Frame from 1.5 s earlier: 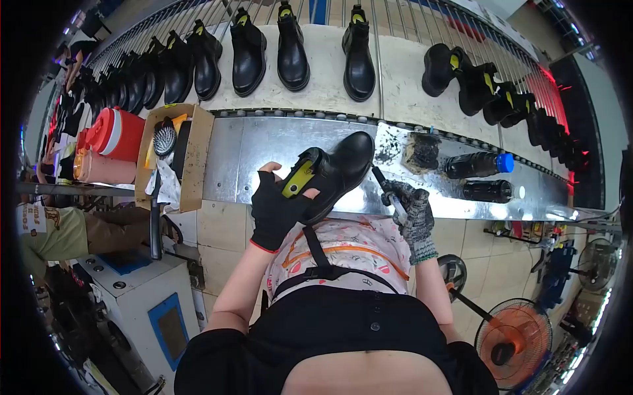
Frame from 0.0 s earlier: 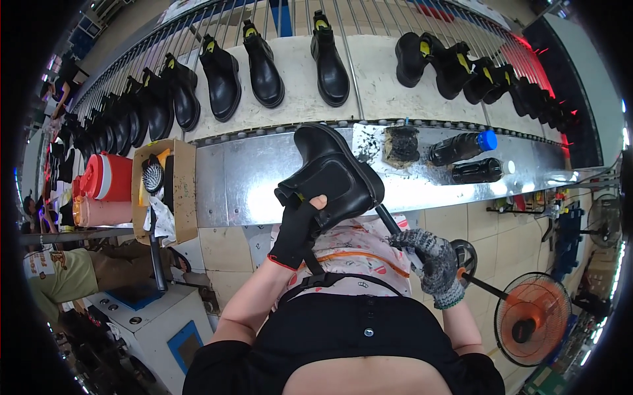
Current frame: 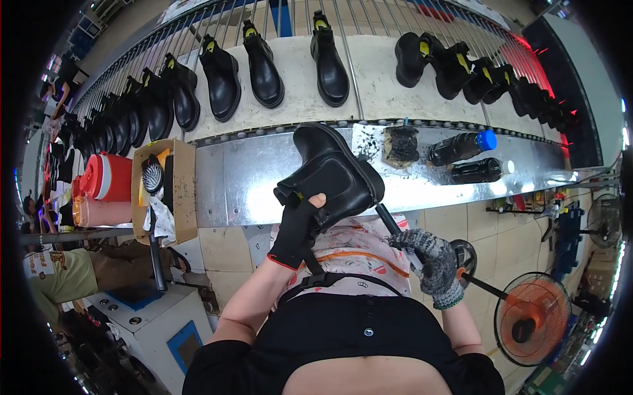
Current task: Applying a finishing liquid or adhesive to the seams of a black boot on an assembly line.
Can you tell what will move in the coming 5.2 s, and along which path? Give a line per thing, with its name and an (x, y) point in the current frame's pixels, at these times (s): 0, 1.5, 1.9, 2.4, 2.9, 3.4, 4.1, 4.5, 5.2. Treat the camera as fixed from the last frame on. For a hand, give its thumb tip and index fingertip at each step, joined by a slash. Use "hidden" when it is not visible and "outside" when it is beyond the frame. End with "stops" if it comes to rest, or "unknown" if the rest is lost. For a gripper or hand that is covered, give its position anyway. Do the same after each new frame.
black ankle boot with yellow insole: (332, 178) (334, 134) (376, 60) (382, 60) stops
black ankle boot with yellow insole: (329, 62) (329, 62) (329, 62) (334, 67) (308, 95) (281, 166) (283, 154) (293, 168) (296, 170)
black and white applicator pen: (398, 234) (407, 180) (399, 179) (396, 189) (399, 178) (398, 196) (400, 189) (396, 174) (372, 176)
left hand: (323, 199)/(320, 182) (315, 151)/(319, 138) (375, 60)/(361, 46) (339, 45)/(306, 41) (315, 86)/(299, 85) (271, 154)/(265, 142) (202, 131)/(260, 145) (221, 165)/(286, 179) (225, 162)/(286, 180)
right hand: (411, 252)/(397, 241) (391, 186)/(393, 184) (391, 184)/(387, 180) (383, 196)/(383, 190) (385, 186)/(388, 182) (389, 202)/(393, 194) (399, 190)/(406, 177) (414, 201)/(409, 166) (393, 206)/(367, 181)

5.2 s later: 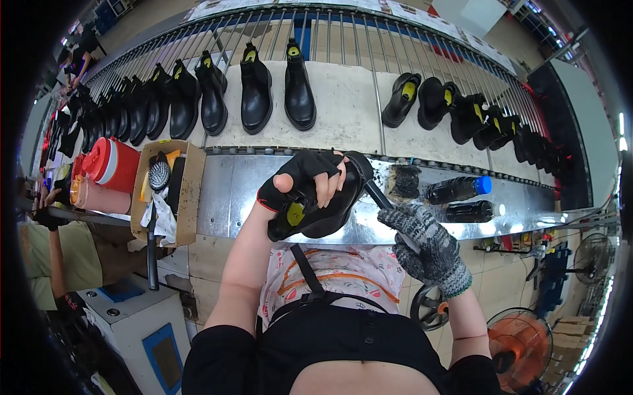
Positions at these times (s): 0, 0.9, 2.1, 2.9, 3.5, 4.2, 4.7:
black ankle boot with yellow insole: (321, 197) (287, 175) (290, 170) (309, 193) (323, 201) (316, 205) (327, 200)
black and white applicator pen: (390, 212) (340, 202) (356, 221) (370, 210) (365, 215) (365, 236) (380, 258)
left hand: (266, 183)/(313, 206) (207, 139)/(255, 159) (240, 120)/(250, 122) (299, 191)/(261, 178) (311, 229)/(284, 208) (300, 249)/(294, 229) (320, 242)/(314, 221)
right hand: (404, 240)/(385, 216) (357, 218)/(340, 209) (389, 203)/(352, 213) (400, 199)/(367, 203) (375, 214)/(361, 211) (397, 219)/(361, 228) (384, 272)/(377, 260)

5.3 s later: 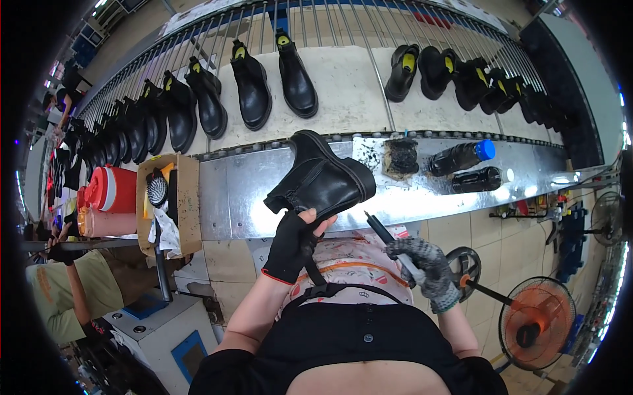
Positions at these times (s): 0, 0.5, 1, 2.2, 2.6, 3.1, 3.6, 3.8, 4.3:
black ankle boot with yellow insole: (319, 180) (330, 155) (351, 64) (350, 71) stops
black ankle boot with yellow insole: (297, 77) (297, 77) (297, 77) (277, 173) (285, 193) stops
black and white applicator pen: (393, 246) (405, 212) (402, 203) (402, 203) (401, 209) (391, 211) (355, 188) (352, 188) (342, 186)
left hand: (311, 212)/(318, 199) (313, 188)/(313, 160) (355, 72)/(337, 71) (289, 195)/(269, 172) (266, 130)/(288, 131) (248, 139)/(262, 177) (255, 164)/(271, 194) (253, 165)/(270, 193) (249, 164)/(267, 192)
right hand: (407, 267)/(398, 245) (393, 217)/(404, 202) (403, 203)/(394, 196) (394, 207)/(396, 197) (403, 206)/(403, 194) (395, 208)/(397, 197) (376, 217)/(350, 190) (375, 217)/(345, 191) (361, 211)/(341, 195)

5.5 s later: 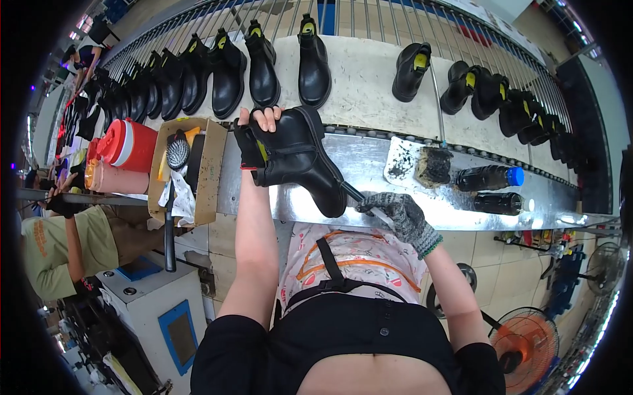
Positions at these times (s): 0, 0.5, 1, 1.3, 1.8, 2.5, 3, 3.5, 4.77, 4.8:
black ankle boot with yellow insole: (297, 160) (316, 152) (317, 157) (321, 171) (340, 188) (350, 191) (358, 182) (348, 164) (382, 72) (382, 72)
black ankle boot with yellow insole: (314, 65) (314, 65) (314, 65) (314, 65) (314, 65) (314, 65) (314, 65) (314, 65) (322, 72) (324, 74)
black and white applicator pen: (368, 204) (383, 207) (398, 205) (399, 200) (395, 205) (401, 236) (414, 246) (425, 211) stops
left hand: (243, 107)/(262, 132) (262, 92)/(283, 105) (283, 111)/(266, 106) (292, 154)/(263, 145) (320, 210)/(291, 185) (344, 222)/(341, 200) (344, 200)/(347, 193) (318, 174)/(332, 175) (333, 72)/(310, 72) (333, 74)/(310, 73)
right hand: (381, 207)/(362, 206) (415, 195)/(380, 202) (441, 191)/(397, 199) (437, 190)/(399, 193) (428, 198)/(391, 200) (404, 246)/(400, 235) (422, 265)/(411, 252) (420, 231)/(431, 206) (409, 209)/(412, 205) (409, 208)/(412, 205)

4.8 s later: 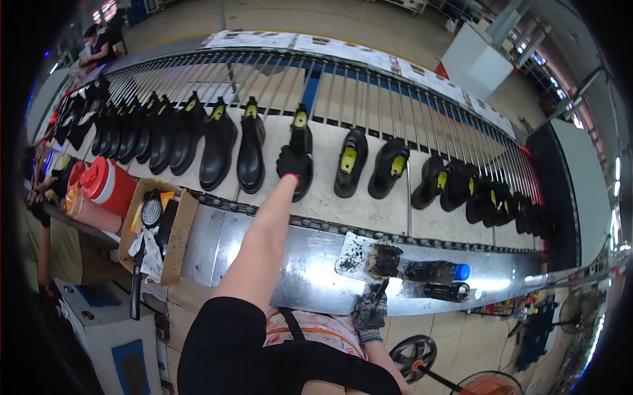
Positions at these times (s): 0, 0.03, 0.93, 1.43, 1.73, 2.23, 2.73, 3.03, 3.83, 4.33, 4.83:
black ankle boot with yellow insole: (300, 153) (301, 155) (285, 246) (283, 258) (275, 274) (282, 283) (282, 286) (284, 286) (253, 252) (247, 241) (252, 238)
black and white applicator pen: (379, 295) (379, 295) (384, 299) (383, 296) (377, 296) (352, 293) (335, 294) (332, 290) (300, 278) (299, 284) (310, 290)
left hand: (310, 155)/(288, 151) (310, 157)/(289, 152) (277, 190)/(289, 189) (255, 201)/(285, 227) (224, 243)/(266, 263) (236, 275)/(272, 282) (234, 279)/(271, 284) (234, 282)/(272, 285) (199, 206)/(233, 232) (195, 188)/(223, 209) (192, 182)/(219, 197)
right hand: (366, 294)/(370, 291) (366, 294)/(370, 290) (376, 299)/(389, 288) (383, 298)/(388, 287) (379, 296)/(383, 292) (354, 318)/(350, 293) (348, 319)/(329, 299) (344, 320)/(332, 299) (309, 300)/(298, 287) (310, 291)/(299, 288) (320, 289)/(305, 289)

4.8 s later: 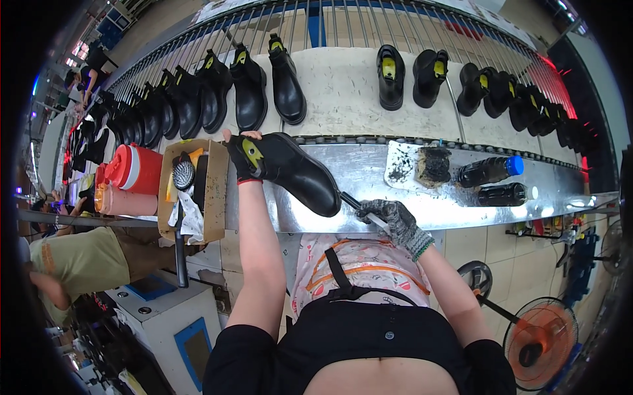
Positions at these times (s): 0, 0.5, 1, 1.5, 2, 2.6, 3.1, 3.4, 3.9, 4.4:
black ankle boot with yellow insole: (294, 173) (307, 173) (316, 185) (333, 199) (335, 200) (336, 199) (336, 192) (329, 188) (329, 187) (351, 75)
black and white applicator pen: (366, 212) (380, 212) (388, 202) (383, 204) (376, 227) (392, 243) (400, 247) (420, 216) (434, 202) (430, 202)
left hand: (218, 133)/(251, 138) (252, 141)/(252, 134) (288, 183)/(257, 174) (322, 224)/(291, 211) (329, 248)/(314, 229) (338, 249)/(333, 233) (332, 230)/(336, 214) (317, 225)/(326, 209) (310, 209)/(322, 206) (358, 76)/(341, 73)
right hand: (376, 208)/(360, 213) (412, 194)/(377, 205) (401, 192)/(383, 197) (390, 201)/(377, 203) (380, 230)/(370, 220) (402, 255)/(392, 250) (419, 274)/(399, 254) (416, 231)/(426, 210) (427, 206)/(431, 196) (422, 206)/(423, 198)

